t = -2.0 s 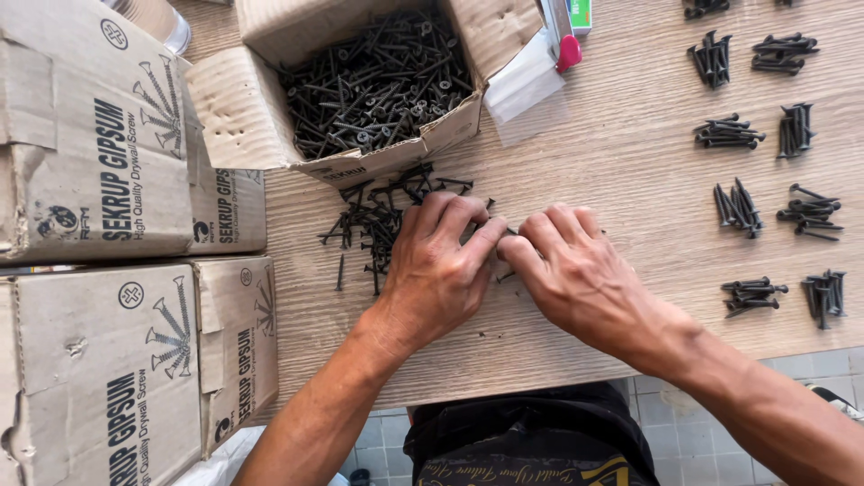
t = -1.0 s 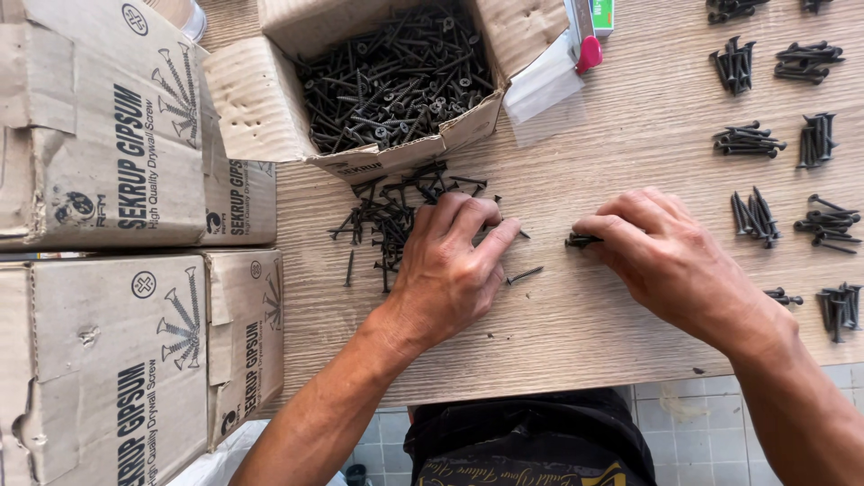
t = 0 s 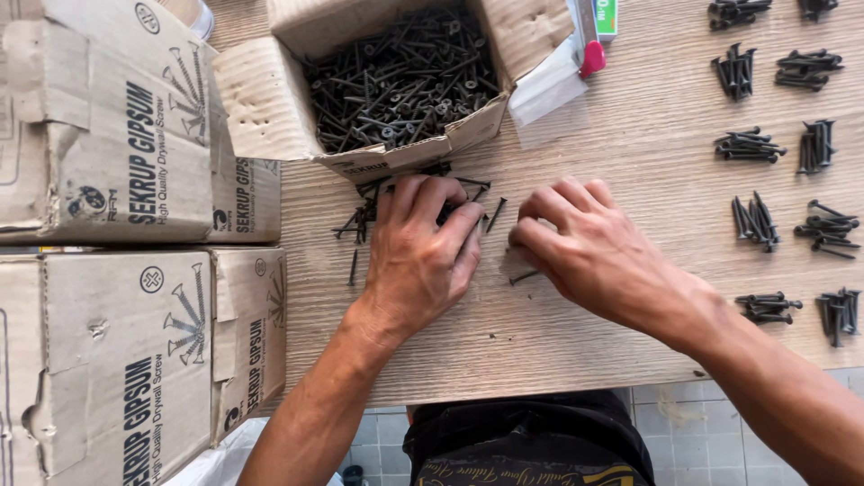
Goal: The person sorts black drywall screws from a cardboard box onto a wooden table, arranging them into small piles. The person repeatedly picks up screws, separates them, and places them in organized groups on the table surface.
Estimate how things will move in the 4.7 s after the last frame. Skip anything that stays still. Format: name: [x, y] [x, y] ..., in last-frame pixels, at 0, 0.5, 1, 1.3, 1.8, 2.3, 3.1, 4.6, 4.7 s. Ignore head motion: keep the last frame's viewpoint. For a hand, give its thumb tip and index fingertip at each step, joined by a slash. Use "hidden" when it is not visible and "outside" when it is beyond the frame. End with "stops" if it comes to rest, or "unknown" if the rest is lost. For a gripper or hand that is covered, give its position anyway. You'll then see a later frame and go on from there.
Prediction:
small bunch of black screws: hidden hidden hidden hidden hidden [519, 246] [522, 248] [590, 254] [589, 256]
black drywall screw: [524, 277] [527, 263] [519, 250] hidden hidden hidden hidden hidden hidden
left hand: [477, 225]/[475, 213] [471, 220]/[469, 207] [471, 223]/[472, 209] [471, 223]/[472, 208] [466, 226]/[467, 209] [510, 257]/[488, 250] [510, 246]/[499, 242] [496, 244]/[500, 226] [495, 245]/[500, 227]
right hand: [522, 253]/[523, 241] [546, 265]/[530, 241] [547, 237]/[520, 235] [524, 249]/[506, 241] [541, 231]/[499, 240] [523, 213]/[518, 205] [527, 234]/[516, 216] [585, 278]/[590, 220] [585, 277]/[587, 224]

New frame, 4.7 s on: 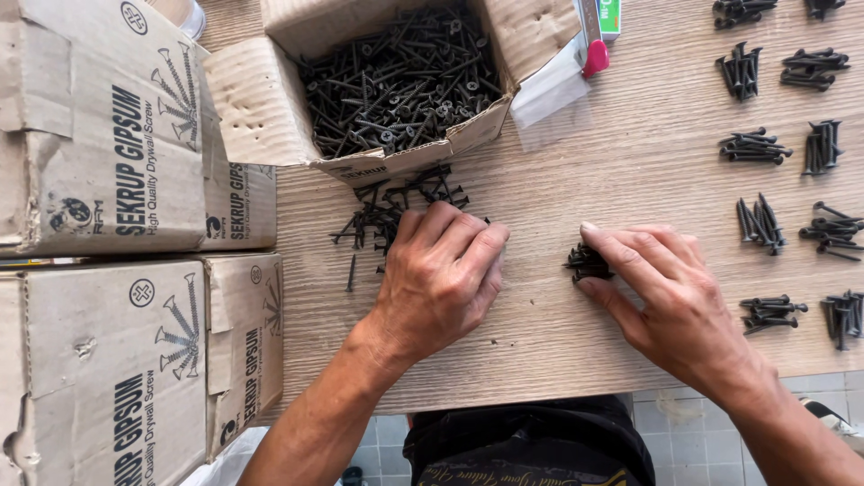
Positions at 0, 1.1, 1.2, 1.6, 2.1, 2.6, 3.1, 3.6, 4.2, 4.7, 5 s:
small bunch of black screws: [589, 262] [587, 266] [589, 266] [593, 270] [594, 272] [593, 273] [593, 269] [599, 229] outside outside outside
left hand: [494, 252]/[498, 234] [495, 252]/[500, 235] [495, 253]/[500, 236] [575, 264]/[576, 254] [576, 266]/[591, 248] [564, 268]/[585, 262] [557, 268]/[580, 254] [536, 260]/[550, 253] [532, 265]/[545, 260] [537, 265]/[550, 266] [538, 267]/[550, 267]
right hand: [584, 283]/[586, 230] [594, 291]/[599, 270] [595, 293]/[599, 272] [600, 298]/[599, 277] [599, 299]/[597, 276] [603, 302]/[599, 280] [598, 291]/[601, 274] [613, 245]/[607, 228] outside outside outside

